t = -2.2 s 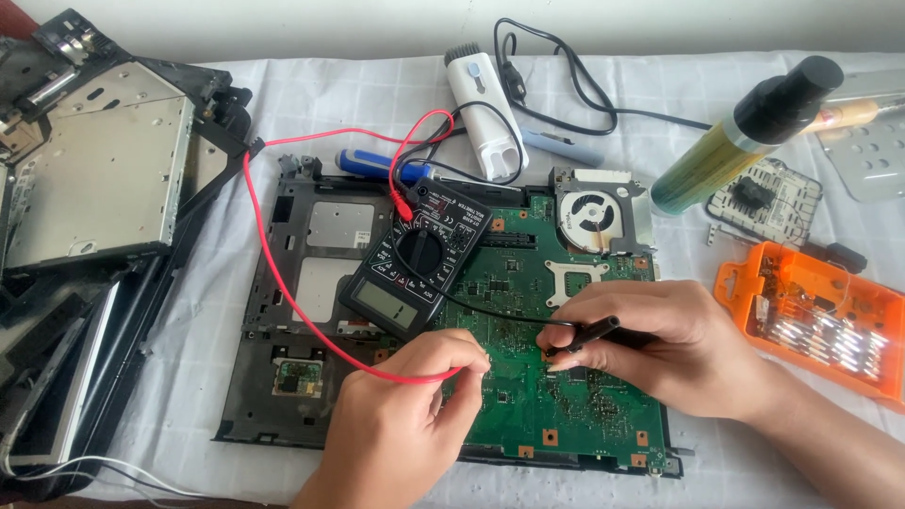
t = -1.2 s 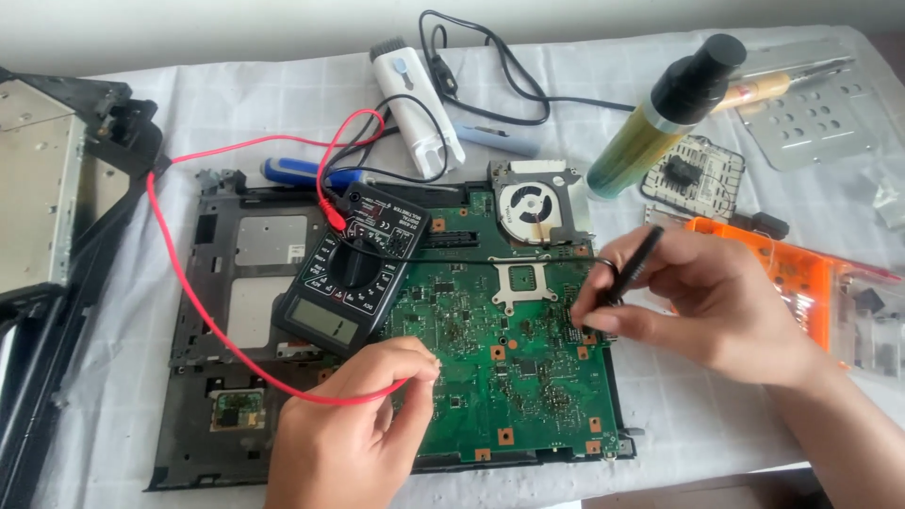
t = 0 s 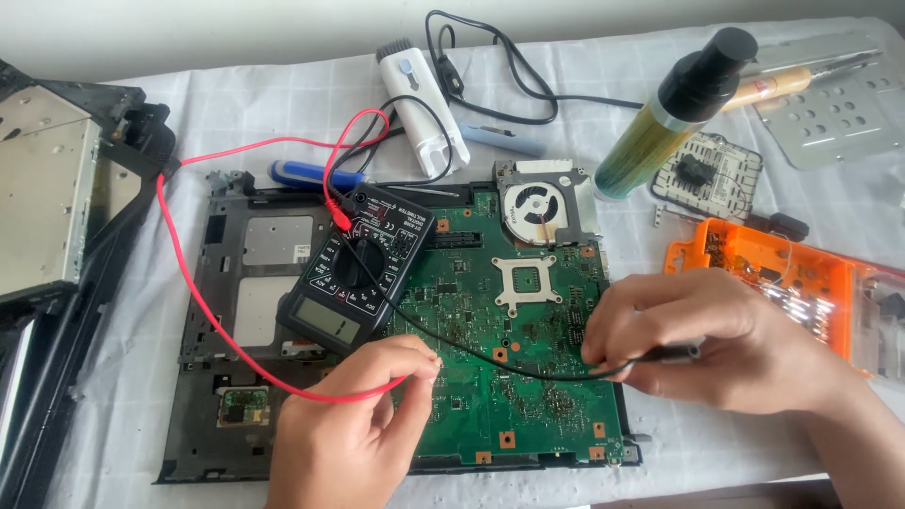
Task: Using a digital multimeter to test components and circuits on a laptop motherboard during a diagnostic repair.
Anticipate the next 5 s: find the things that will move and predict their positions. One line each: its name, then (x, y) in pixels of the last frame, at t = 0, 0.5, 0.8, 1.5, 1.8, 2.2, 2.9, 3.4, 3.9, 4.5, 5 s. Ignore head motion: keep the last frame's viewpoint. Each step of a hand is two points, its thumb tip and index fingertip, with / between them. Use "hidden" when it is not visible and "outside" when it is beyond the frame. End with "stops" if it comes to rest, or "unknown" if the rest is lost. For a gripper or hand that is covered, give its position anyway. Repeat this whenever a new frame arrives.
black multimeter probe: (656, 355) (648, 343) (648, 338) stops
red multimeter probe: (417, 373) (420, 375) (439, 363) stops
left hand: (423, 371)/(431, 379) (423, 373)/(433, 379) (441, 369)/(453, 367) (442, 361)/(452, 363) (438, 366)/(451, 370) (434, 364)/(449, 372) (437, 367)/(449, 374) (438, 365)/(449, 374) stops
right hand: (615, 374)/(614, 378) (612, 371)/(603, 371) (608, 371)/(596, 366) (609, 368)/(604, 372) (609, 368)/(602, 371) (610, 368)/(597, 368) (609, 370)/(600, 368) (610, 370)/(609, 375) (606, 376)/(593, 364) stops

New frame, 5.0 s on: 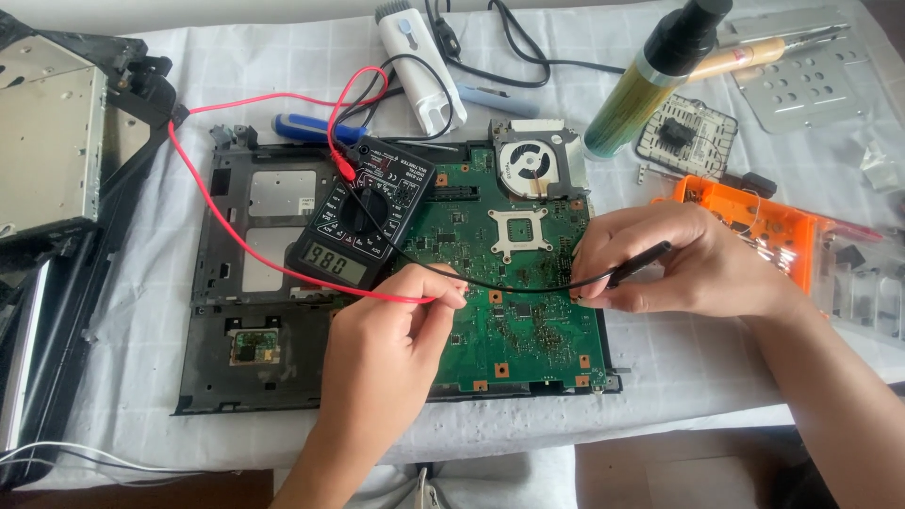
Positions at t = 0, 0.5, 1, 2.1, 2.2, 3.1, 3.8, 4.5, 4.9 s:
red multimeter probe: (445, 297) (445, 297) (444, 297) (445, 295) (445, 295) (453, 303) (454, 303) (463, 308) (465, 309)
left hand: (444, 296)/(450, 307) (443, 297)/(450, 308) (440, 297)/(450, 307) (438, 297)/(448, 306) (438, 297)/(448, 306) (453, 302)/(459, 314) (450, 304)/(460, 315) (465, 307)/(472, 319) (463, 311)/(471, 323)

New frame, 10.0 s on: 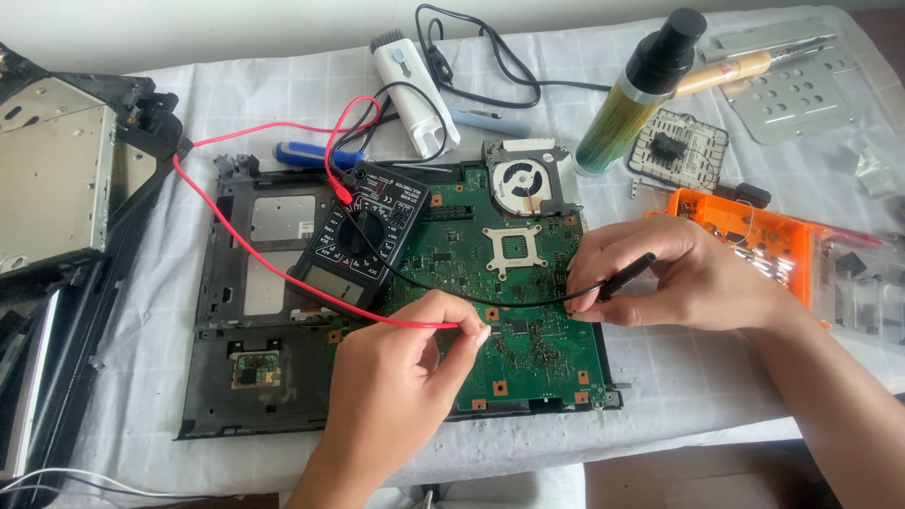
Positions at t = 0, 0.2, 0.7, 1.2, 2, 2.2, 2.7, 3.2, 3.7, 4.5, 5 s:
red multimeter probe: (467, 327) (466, 327) (465, 329) (465, 328) (465, 329) (465, 328) (465, 327) (467, 327) (468, 327) (483, 313) (484, 312)
left hand: (476, 328)/(469, 344) (473, 328)/(468, 345) (466, 336)/(468, 345) (470, 334)/(468, 345) (467, 333)/(468, 345) (467, 335)/(469, 344) (468, 334)/(471, 344) (470, 331)/(471, 341) (476, 328)/(473, 343) (495, 318)/(490, 328) (492, 318)/(493, 328)

